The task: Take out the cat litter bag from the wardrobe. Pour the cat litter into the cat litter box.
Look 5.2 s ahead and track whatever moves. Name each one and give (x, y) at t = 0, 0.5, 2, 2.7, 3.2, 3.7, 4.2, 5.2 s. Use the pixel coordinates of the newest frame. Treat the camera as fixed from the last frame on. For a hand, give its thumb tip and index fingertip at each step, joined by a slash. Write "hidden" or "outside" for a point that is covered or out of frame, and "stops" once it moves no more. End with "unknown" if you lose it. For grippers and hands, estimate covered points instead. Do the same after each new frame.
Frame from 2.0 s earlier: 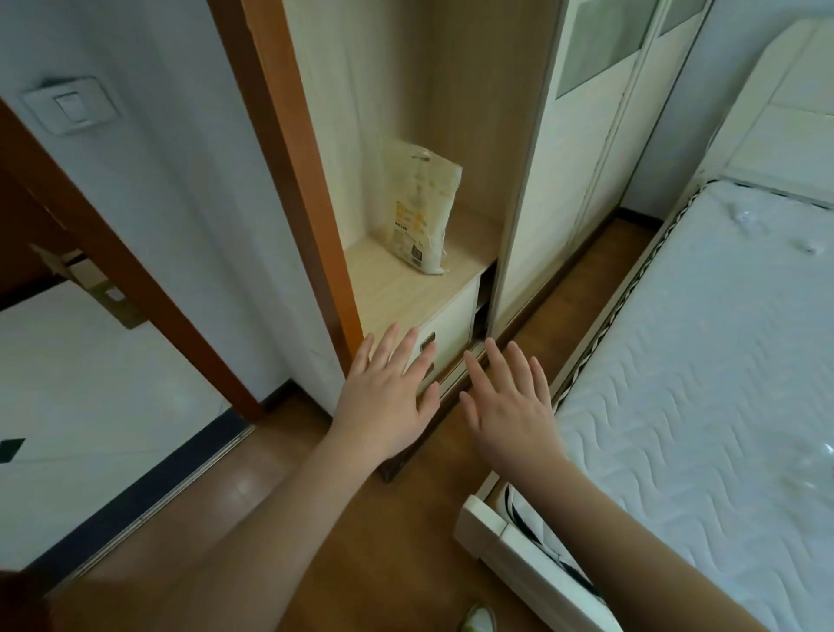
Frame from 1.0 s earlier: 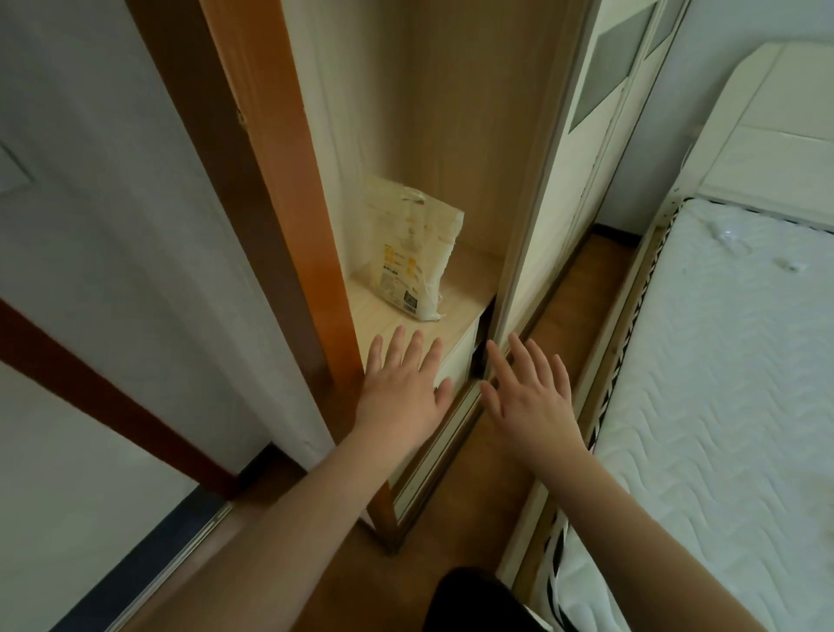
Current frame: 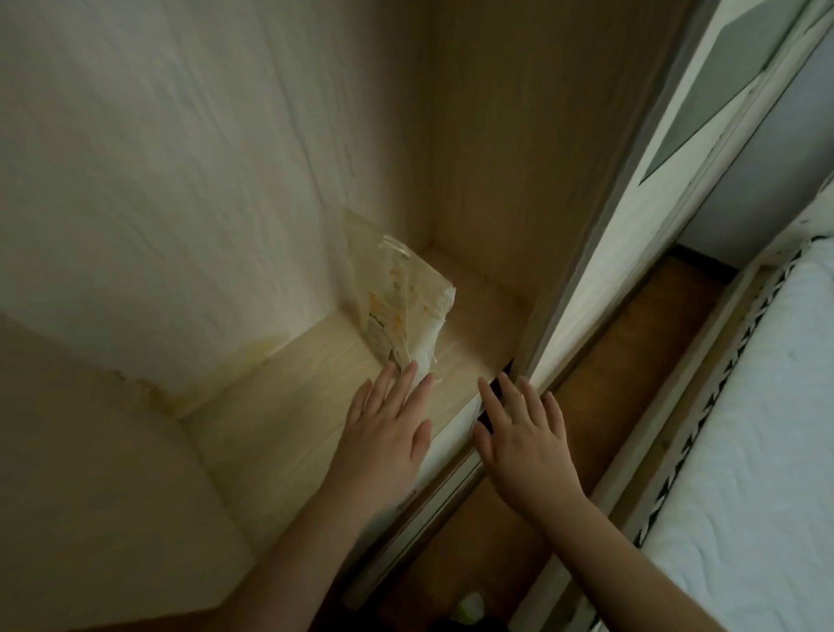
cream and yellow cat litter bag: (397, 300) (397, 300) (405, 343) (537, 444) (653, 559) outside outside outside
left hand: (429, 415)/(429, 366) (423, 317)/(422, 271) (382, 274)/(377, 274) (549, 359)/(529, 358) (737, 516)/(701, 497) outside outside unknown
right hand: (475, 423)/(484, 382) (463, 322)/(471, 291) (467, 338)/(451, 331) (601, 469)/(600, 448) outside outside unknown

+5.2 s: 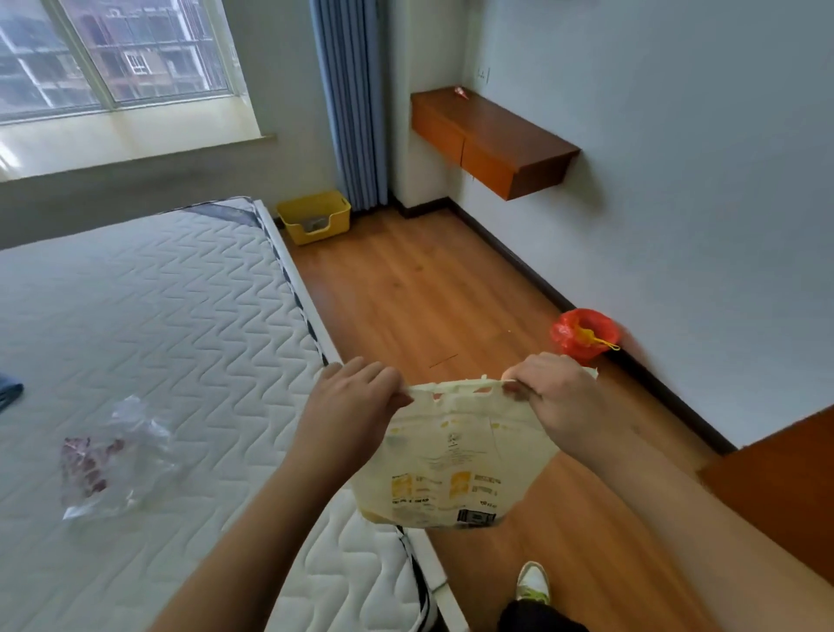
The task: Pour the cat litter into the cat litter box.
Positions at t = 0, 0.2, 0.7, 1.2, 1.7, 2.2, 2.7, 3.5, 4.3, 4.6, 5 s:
cream and yellow cat litter bag: (453, 452) (503, 414) (621, 317) (641, 274) (562, 222) (493, 161) (470, 122) (378, 94) (367, 81) (353, 81) (324, 88)
left hand: (404, 392)/(386, 400) (465, 360)/(446, 369) (577, 302)/(563, 312) (609, 239)/(593, 251) (530, 182)/(519, 196) (472, 134)/(463, 148) (442, 104)/(439, 111) (360, 70)/(358, 80) (353, 70)/(352, 75) (338, 74)/(338, 72) (316, 79)/(315, 82)
right hand: (505, 384)/(499, 394) (553, 359)/(540, 368) (633, 296)/(632, 300) (656, 241)/(648, 244) (587, 175)/(574, 193) (514, 135)/(511, 146) (474, 94)/(475, 107) (393, 80)/(391, 81) (376, 70)/(375, 77) (358, 71)/(356, 70) (324, 83)/(323, 82)

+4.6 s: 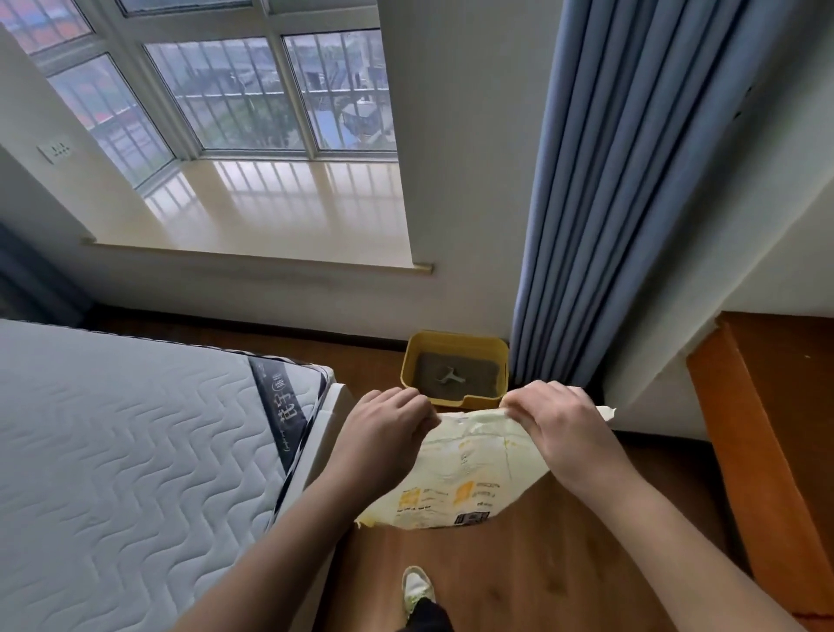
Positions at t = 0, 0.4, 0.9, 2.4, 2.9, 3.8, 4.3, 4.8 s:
cream and yellow cat litter bag: (463, 466) (410, 397) (400, 327) (428, 276) (440, 258) (419, 270) (422, 298) (425, 333)
left hand: (433, 423)/(429, 426) (404, 364)/(399, 370) (386, 307)/(374, 316) (398, 300)/(398, 302) (399, 305)/(401, 309) (354, 343)/(344, 336) (361, 358)/(357, 357) (378, 359)/(377, 363)
right hand: (511, 413)/(506, 411) (422, 375)/(427, 363) (410, 308)/(409, 310) (442, 178)/(444, 157) (400, 271)/(398, 275) (392, 274)/(386, 278) (405, 284)/(406, 283) (429, 310)/(427, 312)

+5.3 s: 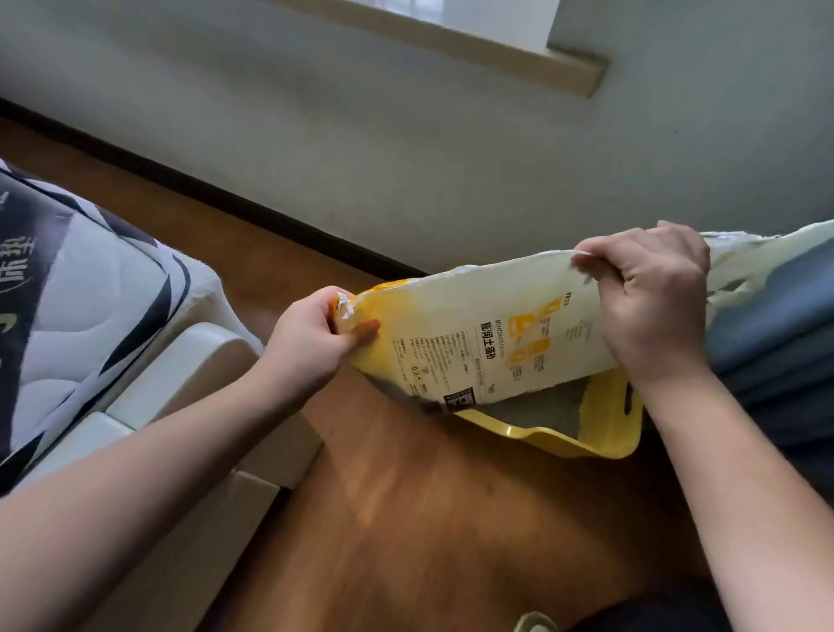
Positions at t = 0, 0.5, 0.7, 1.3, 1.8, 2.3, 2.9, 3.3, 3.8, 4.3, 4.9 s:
cream and yellow cat litter bag: (541, 326) (519, 341) (514, 342) (494, 355) (471, 359) (450, 356) (443, 353) (436, 358) (443, 364) (435, 367) (476, 365)
left hand: (382, 322)/(368, 317) (390, 312)/(378, 302) (390, 303)/(376, 300) (369, 296)/(350, 300) (360, 303)/(343, 308) (355, 302)/(342, 309) (365, 305)/(348, 310) (368, 312)/(354, 313) (368, 316)/(356, 313) (371, 312)/(358, 310) (401, 307)/(386, 304)
right hand: (589, 246)/(577, 250) (576, 274)/(569, 274) (572, 272)/(567, 273) (565, 281)/(555, 286) (525, 298)/(517, 300) (490, 298)/(487, 297) (495, 287)/(485, 295) (489, 295)/(478, 297) (489, 307)/(481, 305) (484, 308)/(478, 308) (522, 308)/(516, 310)

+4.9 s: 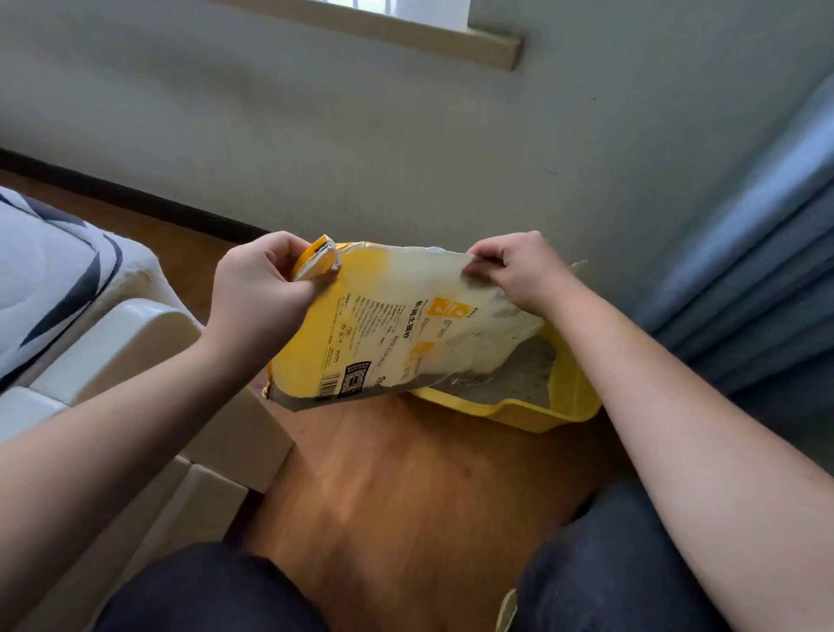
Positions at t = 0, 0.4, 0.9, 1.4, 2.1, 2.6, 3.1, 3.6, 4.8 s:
cream and yellow cat litter bag: (424, 323) (470, 312) (479, 309) (497, 312) (519, 316) (490, 319) (425, 328) (398, 332) (443, 315)
left hand: (339, 264)/(326, 264) (403, 245)/(389, 254) (422, 248)/(409, 251) (445, 247)/(429, 253) (479, 255)/(466, 260) (441, 260)/(426, 265) (361, 267)/(345, 272) (331, 278)/(315, 283) (388, 338)/(384, 303)
right hand: (466, 268)/(461, 271) (515, 247)/(511, 254) (527, 250)/(522, 257) (546, 250)/(541, 258) (567, 264)/(565, 269) (534, 257)/(532, 263) (465, 263)/(465, 269) (439, 265)/(442, 270) (443, 266)/(430, 274)

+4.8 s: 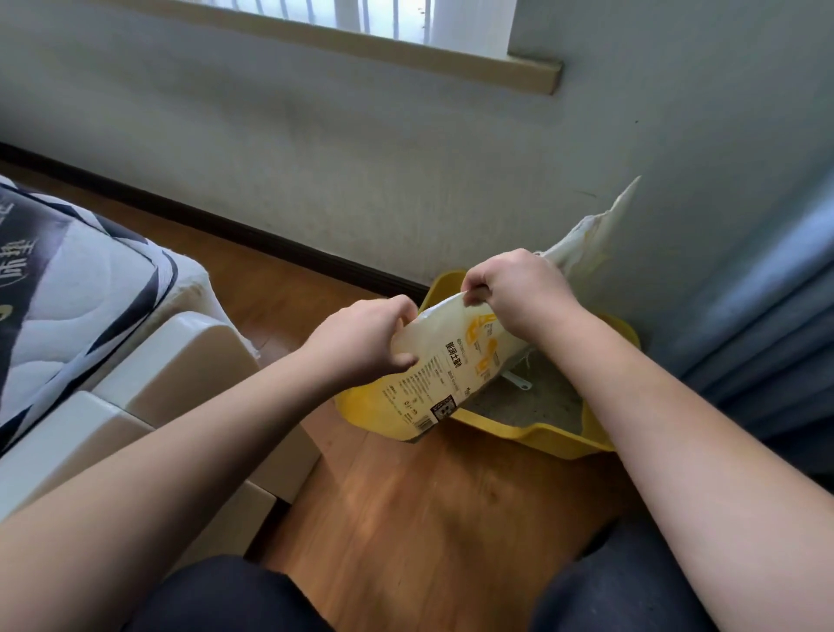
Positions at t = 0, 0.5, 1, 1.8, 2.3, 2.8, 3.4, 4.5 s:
cream and yellow cat litter bag: (476, 336) (473, 330) (466, 342) (480, 317) (510, 275) (504, 254) (483, 251) (474, 257)
left hand: (420, 357)/(417, 323) (462, 301)/(461, 301) (433, 333)/(425, 340) (476, 267)/(470, 276) (513, 212)/(506, 224) (455, 217)/(441, 235) (402, 258)/(396, 260) (431, 143)/(420, 133)
right hand: (477, 287)/(464, 295) (476, 271)/(469, 274) (494, 268)/(491, 272) (560, 202)/(557, 171) (584, 255)/(546, 275) (569, 256)/(559, 250) (550, 250)/(560, 238) (539, 258)/(551, 236)

